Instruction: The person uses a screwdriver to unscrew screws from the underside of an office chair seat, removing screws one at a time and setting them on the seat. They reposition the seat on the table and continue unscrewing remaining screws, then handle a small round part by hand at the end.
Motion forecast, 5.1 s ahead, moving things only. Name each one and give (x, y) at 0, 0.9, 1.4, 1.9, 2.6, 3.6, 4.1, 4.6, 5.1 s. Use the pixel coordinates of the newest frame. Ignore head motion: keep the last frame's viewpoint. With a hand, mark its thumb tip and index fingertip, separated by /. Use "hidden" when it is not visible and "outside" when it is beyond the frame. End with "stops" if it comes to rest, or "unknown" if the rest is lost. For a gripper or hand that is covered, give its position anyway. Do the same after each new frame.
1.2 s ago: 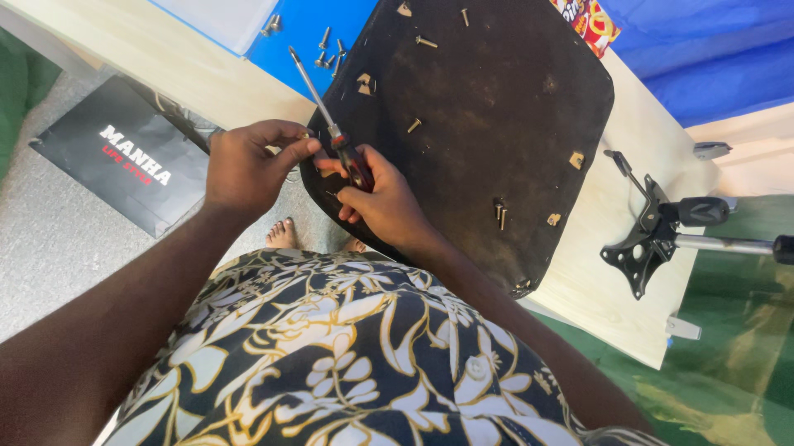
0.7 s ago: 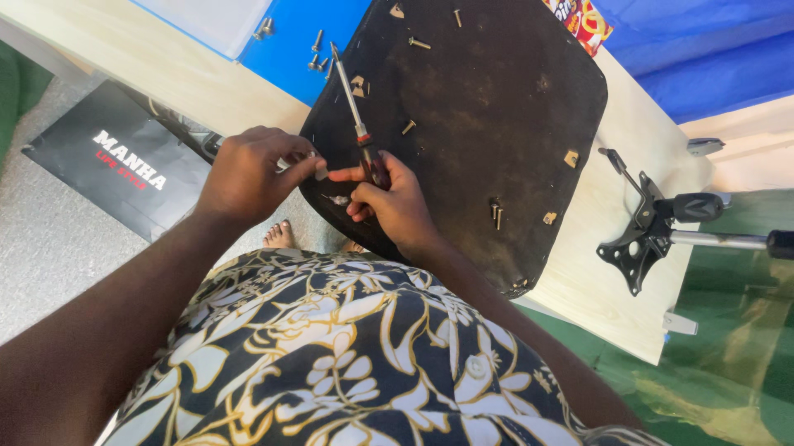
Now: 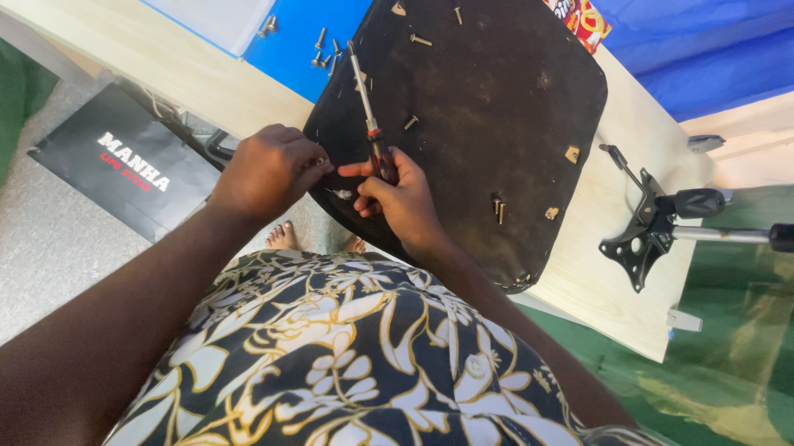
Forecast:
screwdriver with black and red handle: (373, 129) (432, 127) (424, 114) (386, 131) (366, 119) (359, 122) (361, 141) (364, 129) (365, 136)
small metal screw: (323, 162) (328, 156) (311, 154) (310, 158) (316, 161) (312, 161) (315, 168) (317, 173) (311, 174)
left hand: (325, 169)/(318, 164) (336, 165)/(326, 158) (318, 164)/(308, 157) (317, 165)/(308, 156) (311, 165)/(313, 155) (322, 174)/(314, 160) (318, 176)/(313, 154) (325, 181)/(323, 153) (320, 184)/(323, 142)
right hand: (365, 185)/(366, 169) (466, 116)/(476, 99) (467, 107)/(479, 80) (403, 129)/(419, 95) (401, 108)/(389, 47) (392, 122)/(380, 66) (363, 150)/(356, 91) (374, 131)/(361, 77) (352, 150)/(353, 88)

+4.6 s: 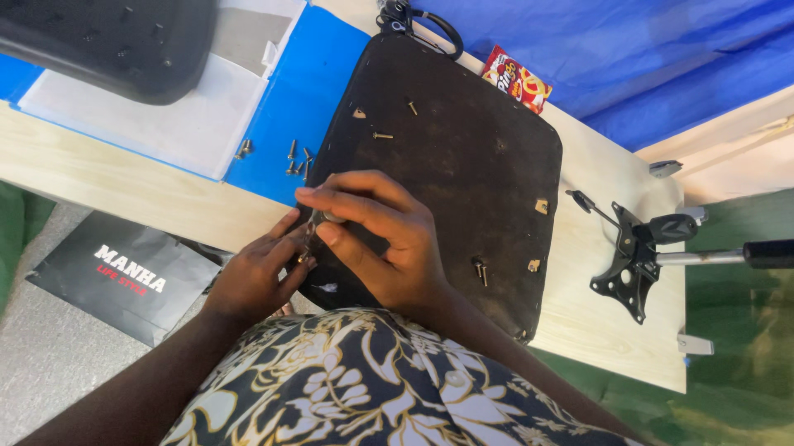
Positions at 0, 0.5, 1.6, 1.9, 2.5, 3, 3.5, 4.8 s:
left hand: (311, 265)/(306, 241) (307, 268)/(305, 233) (305, 260)/(296, 236) (304, 259)/(294, 233) (304, 258)/(293, 236) (302, 259)/(290, 243) (302, 258)/(293, 230) (300, 262)/(288, 240)
right hand: (324, 226)/(306, 191) (309, 243)/(301, 201) (329, 230)/(307, 196) (318, 230)/(302, 203) (326, 229)/(306, 195) (327, 229)/(302, 202) (329, 226)/(307, 195) (300, 244)/(290, 206)

